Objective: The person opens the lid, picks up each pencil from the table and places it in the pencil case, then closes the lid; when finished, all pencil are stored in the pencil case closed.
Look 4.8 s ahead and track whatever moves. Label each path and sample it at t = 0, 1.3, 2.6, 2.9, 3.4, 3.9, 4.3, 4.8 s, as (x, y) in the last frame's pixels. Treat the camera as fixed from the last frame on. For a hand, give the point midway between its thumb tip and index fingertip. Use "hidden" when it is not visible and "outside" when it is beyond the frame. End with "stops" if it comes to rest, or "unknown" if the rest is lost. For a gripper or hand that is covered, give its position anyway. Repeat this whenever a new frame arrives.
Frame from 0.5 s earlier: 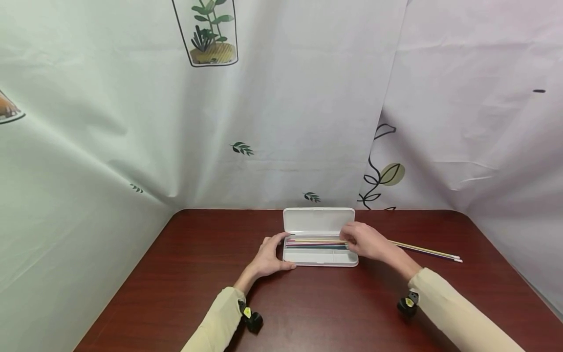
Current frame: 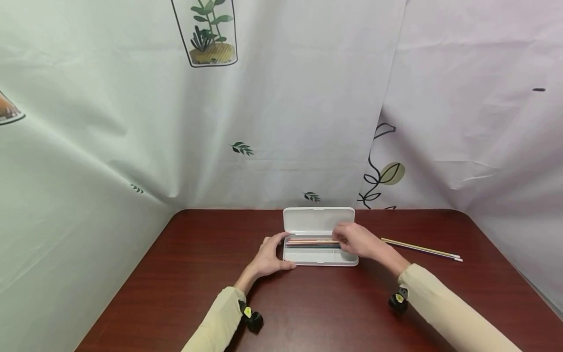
right hand: (337, 244) (333, 246) (429, 258) (443, 263) stops

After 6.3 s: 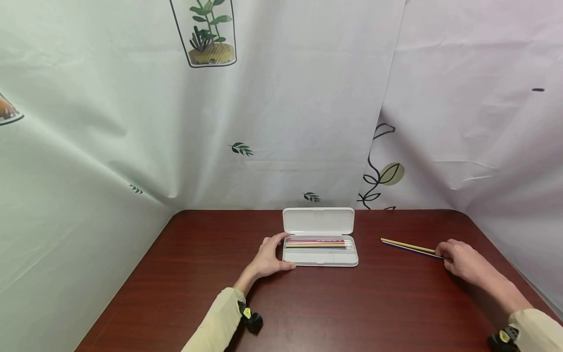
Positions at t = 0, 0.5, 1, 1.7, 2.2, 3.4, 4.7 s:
dark blue pencil: (421, 252) (420, 252) (404, 247) (365, 240) (339, 239) (317, 241) (318, 241)
right hand: (444, 263) (444, 265) (428, 258) (388, 248) (363, 243) (334, 241) (434, 254)

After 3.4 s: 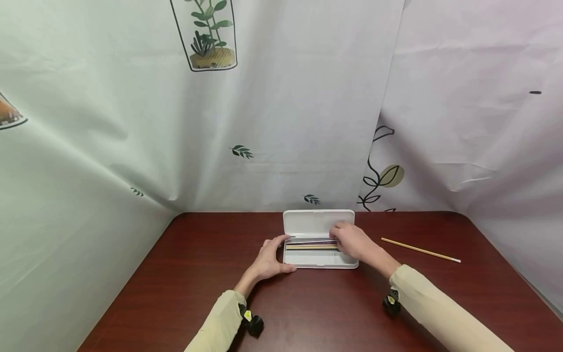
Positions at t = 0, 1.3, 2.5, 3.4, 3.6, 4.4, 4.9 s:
yellow pencil: (421, 249) (421, 249) (420, 249) (419, 250) (419, 249) (408, 246) (388, 241)
right hand: (334, 243) (434, 256) (445, 261) (443, 261) (443, 261) (432, 256) (414, 251)

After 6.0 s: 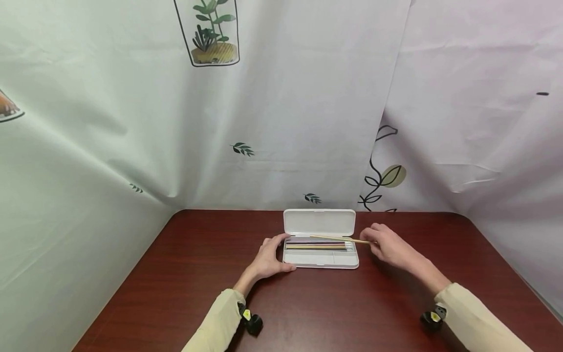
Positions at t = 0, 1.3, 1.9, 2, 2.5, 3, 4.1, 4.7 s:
yellow pencil: (341, 239) (319, 239) stops
right hand: (366, 246) (340, 241) (337, 241) (338, 241) (351, 233) (360, 216) (347, 209) (346, 214)

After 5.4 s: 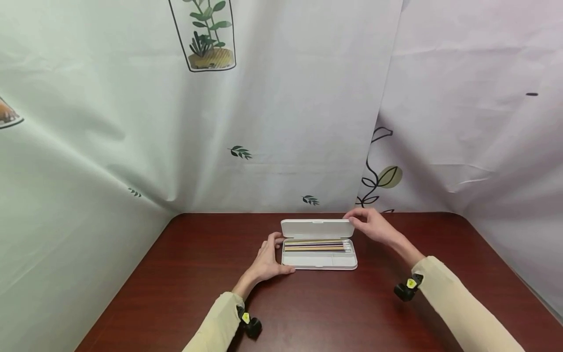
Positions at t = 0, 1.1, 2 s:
left hand: (284, 254) (284, 230) (285, 243)
right hand: (345, 223) (348, 233) (349, 243)

